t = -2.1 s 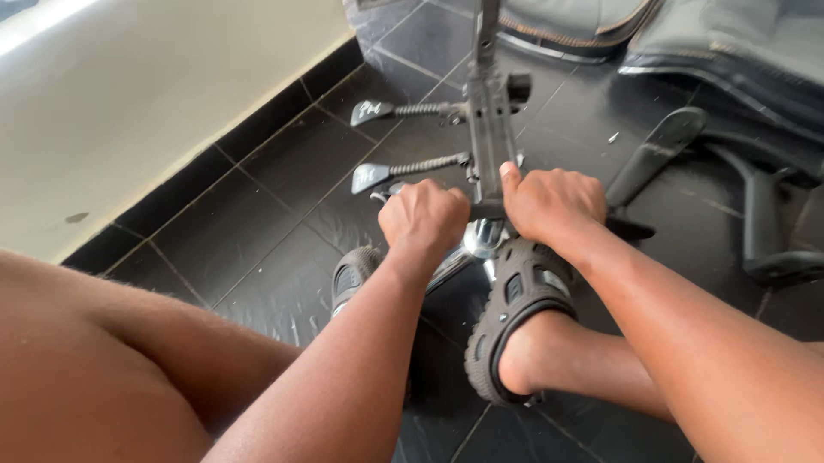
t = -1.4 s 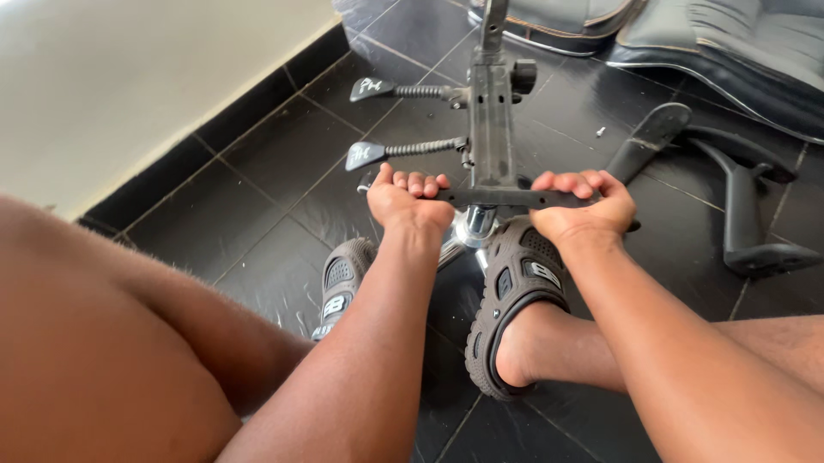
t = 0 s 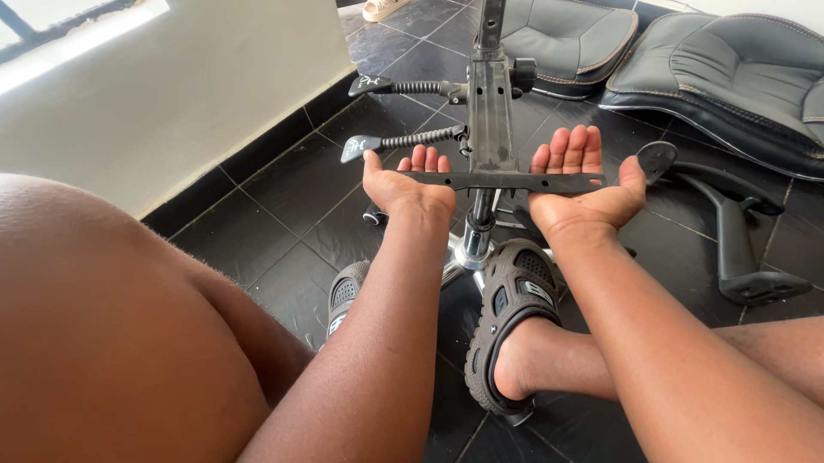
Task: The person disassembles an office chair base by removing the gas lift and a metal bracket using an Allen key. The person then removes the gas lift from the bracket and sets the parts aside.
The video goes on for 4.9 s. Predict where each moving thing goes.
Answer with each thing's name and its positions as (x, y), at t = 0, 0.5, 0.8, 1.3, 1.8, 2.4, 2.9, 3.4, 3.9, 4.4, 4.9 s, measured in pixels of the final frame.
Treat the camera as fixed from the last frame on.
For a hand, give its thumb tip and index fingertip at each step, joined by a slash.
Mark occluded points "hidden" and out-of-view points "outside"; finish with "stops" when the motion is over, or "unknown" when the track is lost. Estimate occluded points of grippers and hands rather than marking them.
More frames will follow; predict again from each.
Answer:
office chair base with metal seat bracket and levers: (491, 122) (492, 124) (496, 138) (488, 145) (479, 156) (486, 118) (489, 123) (483, 127) (486, 126) (518, 132) (504, 132)
left hand: (364, 153)/(408, 157) (384, 157)/(409, 166) (389, 181)/(399, 187) (399, 188)/(408, 188) (398, 177)/(414, 168) (402, 169)/(409, 175) (406, 164)/(415, 166) (398, 178)/(410, 175) (390, 168)/(417, 180) (393, 155)/(422, 175) (333, 172)/(393, 169)
right hand: (637, 160)/(596, 134) (608, 153)/(579, 145) (586, 185)/(564, 177) (574, 193)/(569, 192) (580, 170)/(582, 175) (598, 149)/(579, 142) (593, 155)/(568, 148) (586, 158)/(548, 160) (595, 156)/(558, 161) (587, 194)/(548, 199) (580, 195)/(568, 194)

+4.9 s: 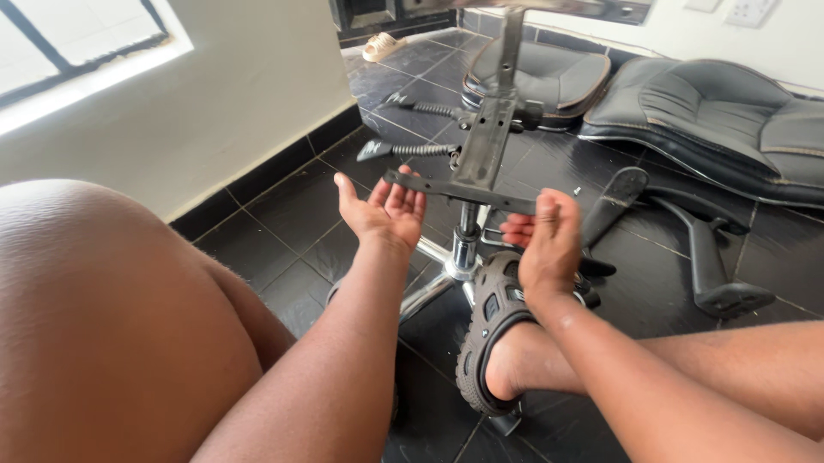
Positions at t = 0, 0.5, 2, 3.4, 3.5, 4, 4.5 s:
office chair base with metal seat bracket and levers: (485, 145) (460, 146) (457, 150) (447, 190) (446, 184) (452, 173) (446, 174)
left hand: (338, 180)/(391, 179) (356, 199)/(362, 229) (416, 207)/(404, 205) (419, 210)/(414, 212) (416, 223)/(412, 230) (421, 209)/(413, 217) (424, 209)/(423, 202)
right hand: (550, 196)/(542, 198) (534, 172)/(520, 195) (465, 193)/(443, 224) (530, 177)/(535, 195) (530, 190)/(534, 211) (517, 195)/(514, 212) (509, 198)/(507, 217)

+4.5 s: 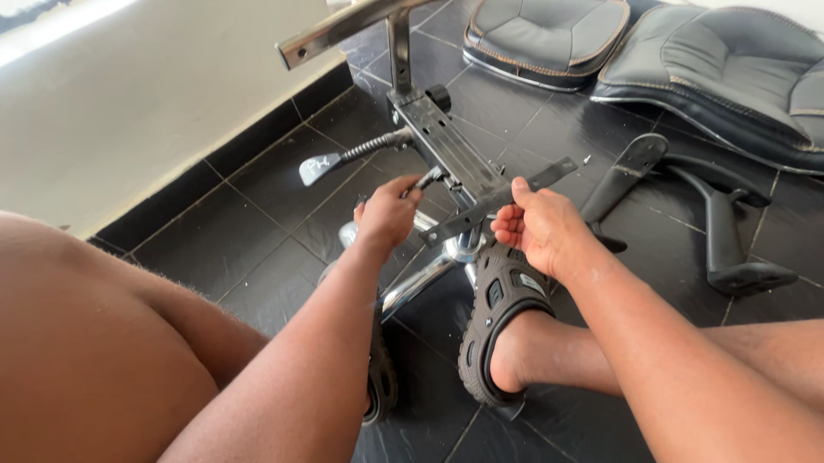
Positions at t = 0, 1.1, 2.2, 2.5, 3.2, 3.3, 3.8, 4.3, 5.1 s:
office chair base with metal seat bracket and levers: (447, 149) (460, 136) (443, 144) (458, 143) (433, 152) (443, 144) (450, 146) (479, 137) (485, 108)
left hand: (421, 190)/(420, 181) (442, 157)/(432, 188) (308, 197)/(293, 225) (337, 182)/(332, 194) (390, 194)/(364, 222) (385, 187)/(354, 211) (417, 176)/(447, 207) (397, 172)/(405, 168) (361, 144)/(367, 164)
right hand: (519, 178)/(516, 200) (551, 183)/(504, 183) (550, 175)/(483, 188) (548, 186)/(488, 193) (536, 184)/(481, 195) (537, 189)/(483, 196) (624, 120)/(568, 140) (590, 185)/(583, 190) (636, 154)/(578, 160)

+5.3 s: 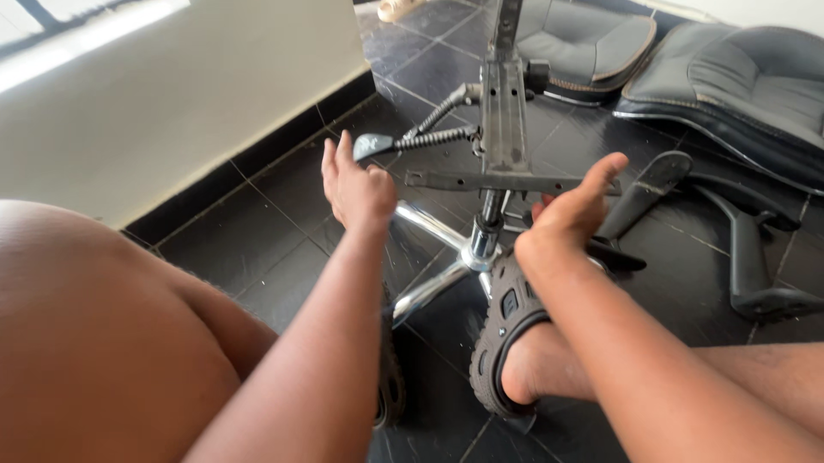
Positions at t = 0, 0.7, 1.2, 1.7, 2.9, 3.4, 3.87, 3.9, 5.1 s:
office chair base with metal seat bracket and levers: (505, 125) (498, 116) (497, 116) (485, 117) (483, 136) (483, 136) (483, 136) (483, 136) (461, 133)
left hand: (371, 165)/(344, 133) (345, 143)/(346, 135) (353, 127)/(412, 127) (341, 156)/(409, 126) (415, 250)/(433, 269) (457, 343)/(457, 351) (461, 340)/(456, 337) (463, 339)/(456, 337) (520, 262)/(517, 225)
right hand: (624, 161)/(576, 180) (558, 167)/(530, 185) (554, 167)/(536, 177) (538, 162)/(518, 177) (510, 266)/(518, 262) (539, 329)/(545, 329) (529, 360)/(539, 355) (529, 360)/(539, 355) (547, 239)/(545, 252)

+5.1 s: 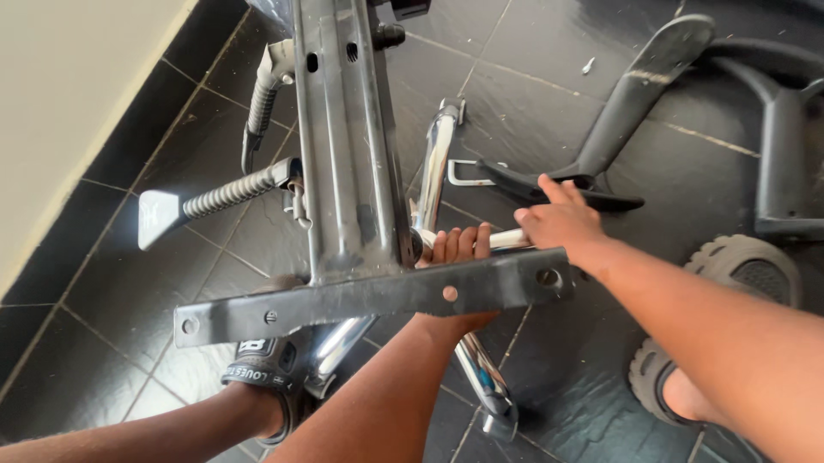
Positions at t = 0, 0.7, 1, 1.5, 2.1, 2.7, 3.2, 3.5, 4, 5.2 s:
office chair base with metal seat bracket and levers: (350, 161) (304, 150) (318, 165) (327, 159) (381, 177) (362, 247) (383, 213) (373, 220) (384, 236) (400, 221)
black plastic armrest: (618, 122) (644, 125) (668, 149) stops
large silver L-shaped wrench: (476, 183) (476, 183) (522, 157) (516, 158) (683, 140) (261, 447) (156, 259) (218, 305) (183, 277) (211, 285)
left hand: (495, 275)/(480, 227) (492, 261)/(463, 203) (476, 232)/(475, 197) (478, 256)/(476, 214) (202, 348)/(289, 298) (119, 367)/(231, 309) (120, 353)/(240, 290) (102, 372)/(242, 296) (93, 389)/(240, 306) (130, 342)/(248, 313)
right hand: (525, 218)/(527, 229) (569, 154)/(569, 139) (563, 171)/(562, 156) (524, 171)/(545, 159) (651, 134)/(629, 153) (382, 266)/(382, 230) (360, 125)/(329, 96) (393, 137)/(352, 119) (370, 117)/(323, 105) (377, 140)/(325, 123)

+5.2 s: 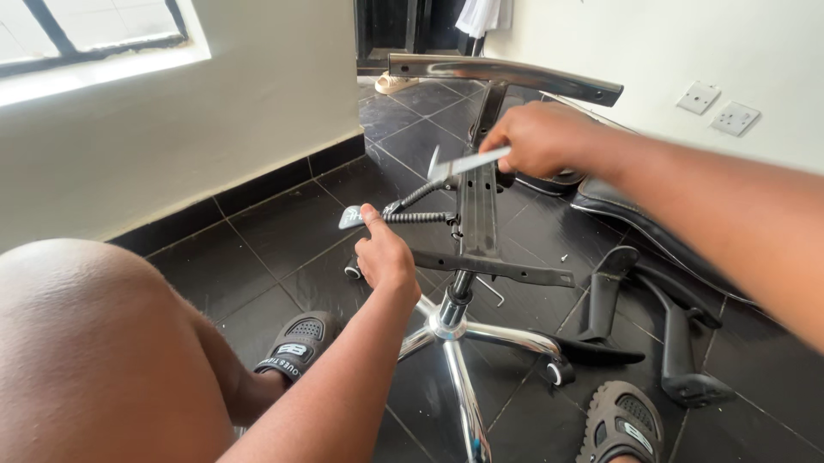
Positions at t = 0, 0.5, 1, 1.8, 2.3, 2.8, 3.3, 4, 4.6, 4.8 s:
office chair base with metal seat bracket and levers: (478, 212) (475, 211) (472, 210) (476, 204) (463, 218) (467, 213) (466, 191) (443, 209) (457, 214) (461, 206)
large silver L-shaped wrench: (479, 159) (468, 147) (468, 152) (514, 200) (503, 207) (506, 199) (517, 178) (536, 256) (528, 271) (528, 268)
left hand: (360, 202)/(376, 235) (356, 201)/(357, 229) (359, 201)/(355, 233) (340, 202)/(342, 203) (336, 245)/(351, 236) (343, 253)/(353, 254) (352, 262)/(362, 271) (409, 265)/(380, 310) (426, 262)/(413, 296) (426, 257)/(408, 284)
right hand: (503, 162)/(481, 156) (486, 156)/(466, 146) (484, 165)/(464, 151) (529, 232)/(535, 204) (522, 235)/(532, 204) (526, 229)/(531, 202) (537, 215)/(544, 190) (509, 259)/(500, 275) (499, 263)/(493, 273) (500, 265)/(500, 274)

